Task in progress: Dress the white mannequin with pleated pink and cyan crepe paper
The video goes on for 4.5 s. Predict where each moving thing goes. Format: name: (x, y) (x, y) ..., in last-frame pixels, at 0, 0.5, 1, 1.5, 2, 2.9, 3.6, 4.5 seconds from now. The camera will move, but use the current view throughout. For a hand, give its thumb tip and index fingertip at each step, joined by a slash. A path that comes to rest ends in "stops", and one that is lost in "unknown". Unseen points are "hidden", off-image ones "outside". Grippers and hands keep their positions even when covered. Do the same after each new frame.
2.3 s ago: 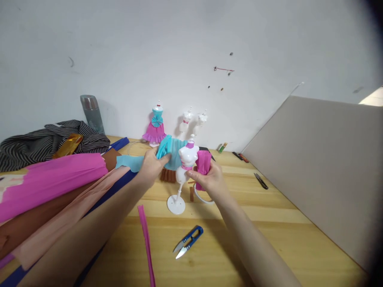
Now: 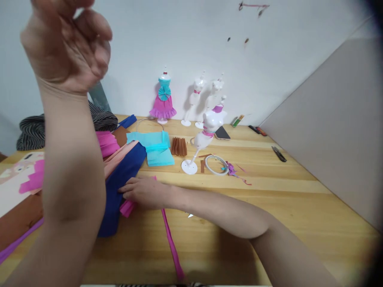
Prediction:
pink crepe paper piece: (128, 206) (211, 233) (196, 186) (178, 191) (179, 187) (176, 181) (178, 184) (181, 185)
long narrow pink paper strip: (168, 231) (167, 230) (144, 185) stops
right hand: (131, 199)/(125, 201) (202, 224)/(204, 238) (191, 176)/(177, 176) (182, 187)/(179, 182) (184, 182)/(181, 178) (188, 182)/(185, 185) (185, 192)/(178, 190) (193, 174)/(196, 173)

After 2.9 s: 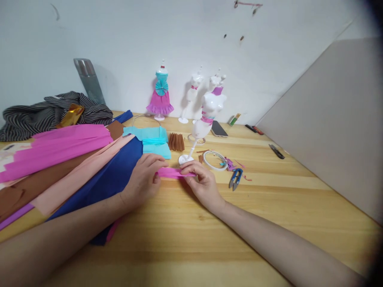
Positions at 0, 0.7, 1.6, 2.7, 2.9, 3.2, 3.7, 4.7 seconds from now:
pink crepe paper piece: (172, 173) (175, 177) (178, 178) (177, 188) (178, 190) (178, 189) (174, 185) (168, 182)
left hand: (156, 174)/(169, 168) (167, 185)/(165, 189) (170, 181)/(173, 168) (162, 201)/(158, 205) (161, 206)/(163, 208) (161, 204)/(158, 213) (157, 197)/(155, 207) (155, 198)/(154, 207)
right hand: (185, 173)/(181, 176) (182, 186)/(175, 183) (191, 166)/(194, 166) (190, 170)/(186, 170) (189, 171)/(186, 172) (189, 171)/(186, 172) (177, 213)/(174, 201) (179, 199)/(172, 198)

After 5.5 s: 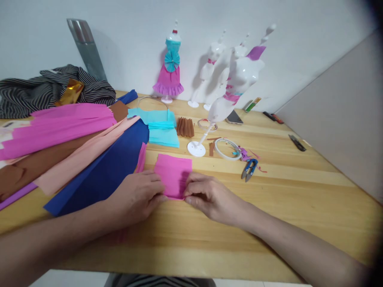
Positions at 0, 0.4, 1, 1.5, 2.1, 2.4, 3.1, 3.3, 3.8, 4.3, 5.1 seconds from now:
left hand: (163, 193)/(156, 201) (162, 194)/(154, 203) (160, 195)/(153, 204) (160, 194)/(153, 204) (151, 195)/(151, 200) (151, 181)/(155, 184) (162, 202)/(165, 203) (167, 203)/(165, 206) (164, 189)/(162, 197) (168, 189)/(166, 195) (162, 171)/(156, 182)
right hand: (185, 196)/(189, 207) (186, 197)/(193, 205) (183, 191)/(189, 198) (186, 192)/(189, 196) (189, 190)/(190, 199) (185, 190)/(184, 199) (184, 191)/(184, 199) (184, 192)/(184, 199) (184, 196)/(184, 197) (183, 187)/(184, 195) (187, 176)/(190, 181)

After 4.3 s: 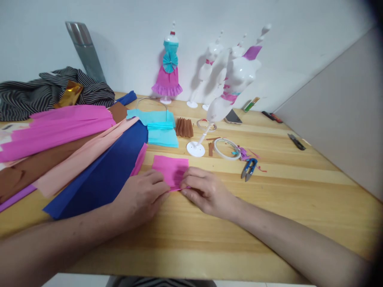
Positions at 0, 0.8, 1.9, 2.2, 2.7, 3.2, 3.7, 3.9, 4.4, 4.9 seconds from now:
pink crepe paper piece: (171, 172) (172, 183) (172, 179) (174, 174) (173, 172) (173, 171) (176, 170) (176, 171) stops
left hand: (167, 190)/(165, 196) (161, 171)/(155, 183) (163, 169)/(166, 173) (163, 164)/(164, 166) (161, 165)/(160, 145) (160, 167)/(168, 168) (165, 168)/(167, 172) (163, 169)/(170, 169) (163, 172)/(171, 172) (161, 178)/(175, 178)
right hand: (183, 188)/(184, 195) (186, 176)/(189, 181) (185, 170)/(184, 174) (189, 166)/(186, 168) (191, 165)/(188, 169) (192, 169)/(188, 170) (191, 167)/(189, 171) (190, 169)/(190, 170) (190, 172)/(190, 170) (192, 172)/(192, 169)

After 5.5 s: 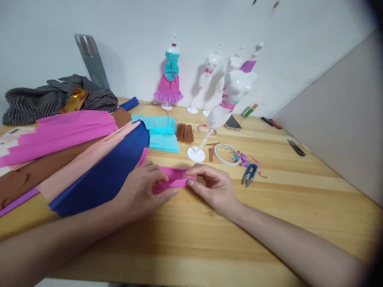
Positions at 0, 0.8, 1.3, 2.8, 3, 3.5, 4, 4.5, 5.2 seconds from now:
pink crepe paper piece: (175, 178) (175, 178) (174, 179) (170, 186) (174, 175) (175, 198) (171, 202) (166, 195) (163, 197)
left hand: (174, 187)/(167, 187) (166, 182)/(168, 190) (168, 186)/(171, 192) (168, 177)/(171, 185) (167, 182)/(172, 183) (161, 177)/(164, 173) (158, 175)/(163, 170) (161, 170)/(159, 177) (166, 168)/(162, 176)
right hand: (187, 181)/(186, 177) (183, 189)/(179, 177) (185, 181)/(184, 189) (185, 181)/(180, 183) (190, 176)/(183, 178) (189, 169)/(184, 161) (186, 172)/(184, 170) (186, 171)/(185, 170) (184, 174)/(186, 178)

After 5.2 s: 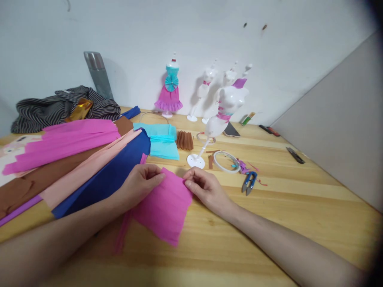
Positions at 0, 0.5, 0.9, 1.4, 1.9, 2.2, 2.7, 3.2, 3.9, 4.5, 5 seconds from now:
pink crepe paper piece: (164, 205) (165, 205) (167, 208) (166, 209) (169, 199) (168, 198) (175, 184) (172, 177) stops
left hand: (166, 175)/(163, 184) (165, 178)/(167, 176) (161, 184)/(170, 182) (159, 186)/(168, 188) (161, 183)/(166, 180) (159, 177)/(166, 166) (163, 206)/(167, 204) (164, 189)/(163, 197) (162, 197)/(157, 207) (162, 188)/(153, 200) (163, 198)/(155, 204)
right hand: (184, 181)/(186, 186) (187, 180)/(187, 181) (189, 181)/(189, 182) (189, 182)/(189, 182) (190, 180)/(185, 170) (187, 199)/(175, 204) (184, 198)/(171, 197) (179, 198)/(178, 202) (177, 199)/(181, 204) (180, 194)/(185, 201) (181, 196)/(185, 203)

